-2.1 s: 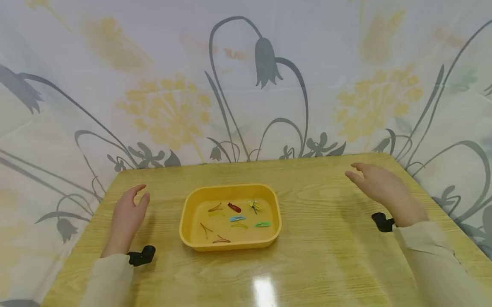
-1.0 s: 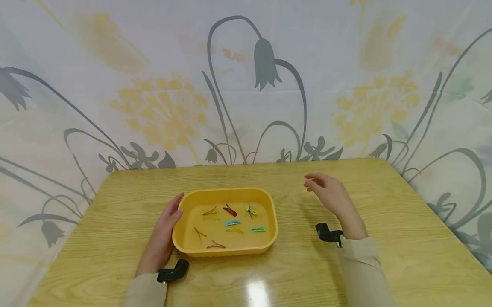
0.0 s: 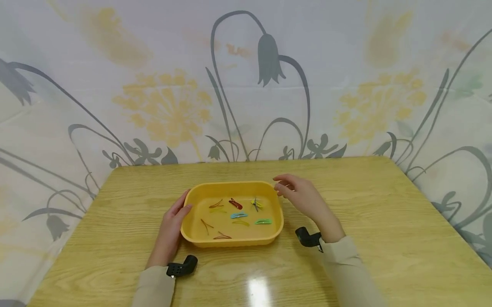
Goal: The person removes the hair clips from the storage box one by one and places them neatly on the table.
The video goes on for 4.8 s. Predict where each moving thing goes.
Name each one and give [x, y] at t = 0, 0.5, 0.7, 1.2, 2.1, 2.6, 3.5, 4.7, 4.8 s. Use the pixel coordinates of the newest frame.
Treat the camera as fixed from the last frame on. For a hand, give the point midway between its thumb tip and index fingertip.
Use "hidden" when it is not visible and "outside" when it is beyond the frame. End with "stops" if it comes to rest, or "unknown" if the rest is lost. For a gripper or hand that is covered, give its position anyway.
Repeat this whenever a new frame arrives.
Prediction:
pink hair clip: [222, 235] [222, 235] [222, 235] [222, 235] [222, 235] [221, 236] [225, 228] [242, 211] [246, 208]
right hand: [276, 183] [255, 193] [246, 199] [233, 208] [228, 230] [229, 236] [231, 225] [247, 208] [251, 206]

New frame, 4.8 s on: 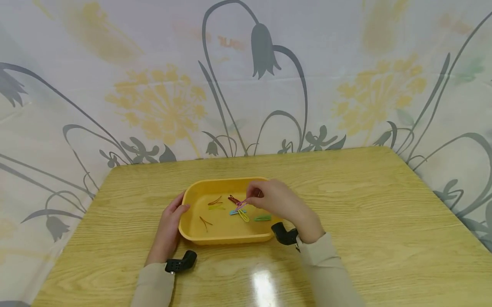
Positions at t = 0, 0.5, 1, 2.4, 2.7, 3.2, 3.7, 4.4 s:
pink hair clip: [242, 205] [259, 196] [266, 193] [287, 186] [291, 187] [296, 189] stops
right hand: [249, 201] [265, 193] [273, 190] [293, 184] [298, 185] [302, 188] stops

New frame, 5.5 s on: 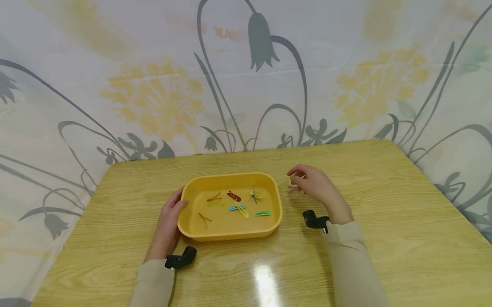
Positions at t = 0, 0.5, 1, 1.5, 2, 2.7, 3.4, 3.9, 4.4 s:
right hand: [290, 176] [278, 175] [270, 180] [263, 189] [258, 196] [256, 206] [260, 212] [260, 210] [257, 208]

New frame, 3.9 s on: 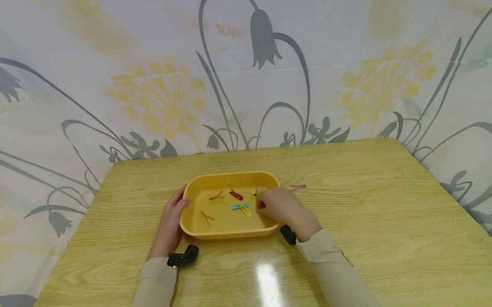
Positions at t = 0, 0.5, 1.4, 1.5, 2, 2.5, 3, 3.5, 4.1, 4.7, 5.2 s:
green hair clip: [260, 209] [260, 204] [263, 195] [264, 194] [266, 188] [270, 180] [280, 174] [288, 172] [296, 174] [298, 179] [299, 182]
right hand: [262, 209] [259, 207] [263, 195] [264, 194] [266, 190] [270, 182] [279, 176] [286, 171] [295, 175] [298, 179] [302, 180]

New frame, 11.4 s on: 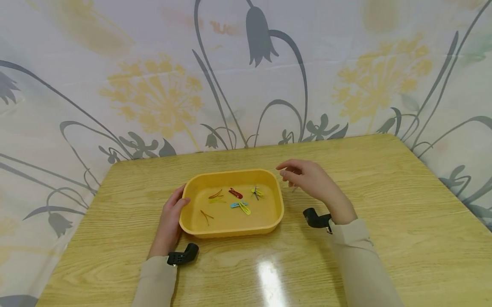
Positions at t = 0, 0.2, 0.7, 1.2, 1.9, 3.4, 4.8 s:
right hand: [280, 171] [277, 173] [263, 181] [251, 190] [233, 198] [241, 210] [239, 207]

